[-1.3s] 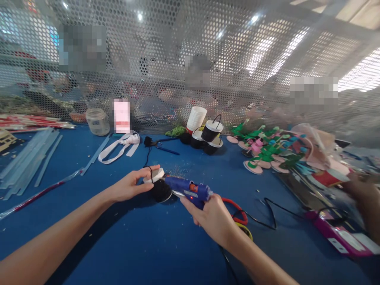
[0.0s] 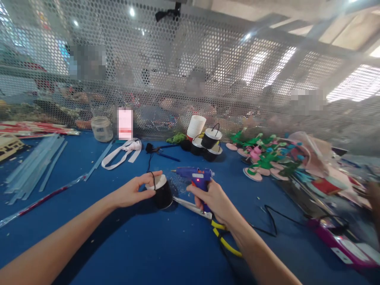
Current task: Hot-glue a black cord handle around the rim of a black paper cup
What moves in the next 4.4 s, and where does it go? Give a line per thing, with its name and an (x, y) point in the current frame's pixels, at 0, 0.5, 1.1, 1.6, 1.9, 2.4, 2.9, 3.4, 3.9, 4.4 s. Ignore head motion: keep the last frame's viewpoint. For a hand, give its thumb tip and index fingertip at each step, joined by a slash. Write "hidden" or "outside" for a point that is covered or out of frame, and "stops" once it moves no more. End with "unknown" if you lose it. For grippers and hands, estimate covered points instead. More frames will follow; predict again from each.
black paper cup with white rim: (161, 192) (160, 196) (161, 208) (161, 210) (162, 211) (163, 211) (163, 214) (162, 215) (159, 211) (161, 214)
blue hot glue gun: (197, 176) (189, 171) (192, 182) stops
black cord: (151, 172) (156, 174) (164, 182) (165, 186) (167, 187) (165, 189) (165, 191) (167, 190) (167, 190) (170, 194)
left hand: (156, 192)/(149, 194) (155, 203)/(152, 209) (161, 209)/(159, 210) (160, 207)/(161, 201) (161, 211)/(169, 193) (160, 210)/(168, 194) (160, 212)/(163, 205) (158, 213)/(157, 209) (158, 212)/(166, 195) (168, 209)/(164, 207)
right hand: (188, 186)/(192, 194) (185, 171)/(190, 179) (165, 186)/(167, 192) (179, 198)/(182, 200) (181, 201)/(181, 199) (181, 206)/(184, 209) (181, 205)/(186, 209) (177, 200)/(181, 203) (172, 197)/(176, 202) (175, 201)/(179, 206)

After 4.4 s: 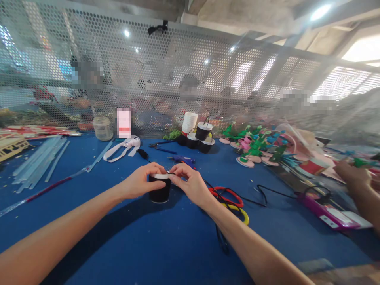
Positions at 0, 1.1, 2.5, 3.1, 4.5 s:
black paper cup with white rim: (159, 188) (162, 190) (162, 191) (165, 206) (169, 191)
black cord: (166, 171) (165, 170) (166, 171) (167, 168) (159, 170)
left hand: (165, 183)/(162, 183) (164, 183)/(162, 184) (166, 182)/(161, 185) (167, 200)/(163, 201) (163, 190)/(160, 188)
right hand: (171, 175)/(175, 180) (173, 177)/(177, 181) (171, 179)/(174, 184) (161, 151)/(159, 147) (183, 165)/(185, 161)

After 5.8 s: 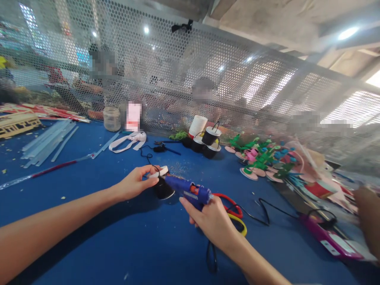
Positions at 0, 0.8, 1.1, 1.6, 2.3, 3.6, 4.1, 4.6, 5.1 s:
blue hot glue gun: (191, 191) (196, 189) (196, 187) (197, 187) (194, 190) (196, 182) (196, 180) (196, 185) (192, 190)
right hand: (181, 196)/(186, 204) (184, 195)/(190, 206) (184, 195)/(191, 209) (186, 194)/(192, 209) (183, 196)/(189, 208) (187, 190)/(194, 206) (187, 186)/(195, 203) (186, 193)/(193, 207) (180, 199)/(187, 208)

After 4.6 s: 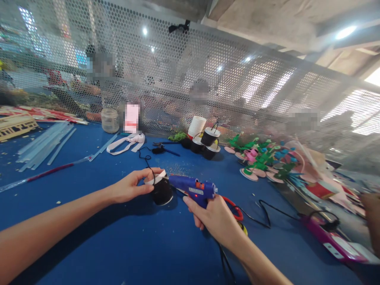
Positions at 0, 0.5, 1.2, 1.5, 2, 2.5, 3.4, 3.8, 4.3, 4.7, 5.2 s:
black paper cup with white rim: (161, 188) (160, 188) (161, 188) (161, 187) (160, 188) (155, 188) (159, 197) (157, 199) (158, 202) stops
blue hot glue gun: (195, 188) (190, 194) (194, 182) (194, 180) (195, 175) (196, 158) (192, 167) stops
black cord: (150, 168) (149, 168) (149, 168) (150, 167) (148, 167) (148, 166) (154, 171) (162, 170) (172, 174) (173, 174) (173, 179)
left hand: (157, 186)/(146, 187) (158, 186)/(147, 187) (157, 186)/(146, 186) (157, 185)/(146, 186) (156, 186)/(147, 186) (150, 189)/(148, 187) (154, 199)/(152, 199) (156, 193)/(149, 191) (157, 193)/(150, 190) (153, 192)/(148, 189) (151, 190)/(147, 190)
right hand: (184, 196)/(192, 211) (178, 202)/(185, 212) (184, 189)/(191, 205) (184, 188)/(191, 203) (186, 184)/(190, 191) (193, 158)/(194, 166) (162, 169)/(158, 184) (171, 170)/(167, 175) (176, 179)/(177, 184) (173, 180)/(178, 187) (173, 183)/(178, 187)

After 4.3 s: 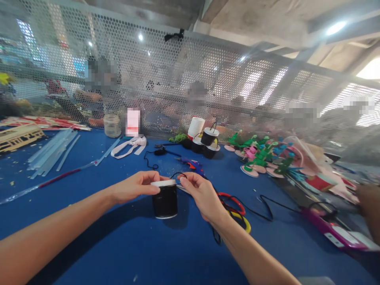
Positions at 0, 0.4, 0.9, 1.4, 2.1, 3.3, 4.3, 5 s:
black paper cup with white rim: (164, 199) (165, 199) (165, 199) (163, 197) (166, 199) (169, 198) (168, 197) (166, 186)
blue hot glue gun: (194, 165) (194, 165) (194, 165) (194, 165) (194, 165) (194, 165) (193, 164) (205, 174)
black cord: (176, 173) (176, 174) (177, 178) (173, 178) (173, 180) (171, 175) (157, 173) (153, 168)
left hand: (163, 191)/(156, 189) (160, 190)/(154, 188) (158, 189)/(153, 189) (160, 197)/(160, 188) (167, 194)/(168, 194) (166, 192)/(161, 191) (166, 193)/(162, 193) (162, 182)/(157, 185)
right hand: (179, 178)/(181, 182) (177, 179)/(182, 185) (177, 181)/(181, 186) (173, 182)/(178, 188) (175, 183)/(178, 189) (175, 172)/(173, 175) (194, 163)/(195, 162) (197, 183)/(194, 183)

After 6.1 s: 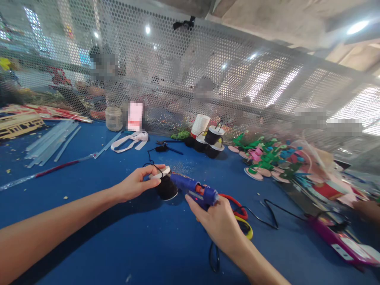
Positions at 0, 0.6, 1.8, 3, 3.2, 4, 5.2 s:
blue hot glue gun: (195, 190) (199, 188) (198, 186) (197, 189) (195, 190) (198, 180) (198, 179)
right hand: (189, 195)/(188, 200) (190, 194)/(191, 201) (190, 192)/(197, 203) (188, 194)/(193, 205) (189, 195)/(191, 205) (189, 186)/(196, 202) (189, 184)/(196, 200)

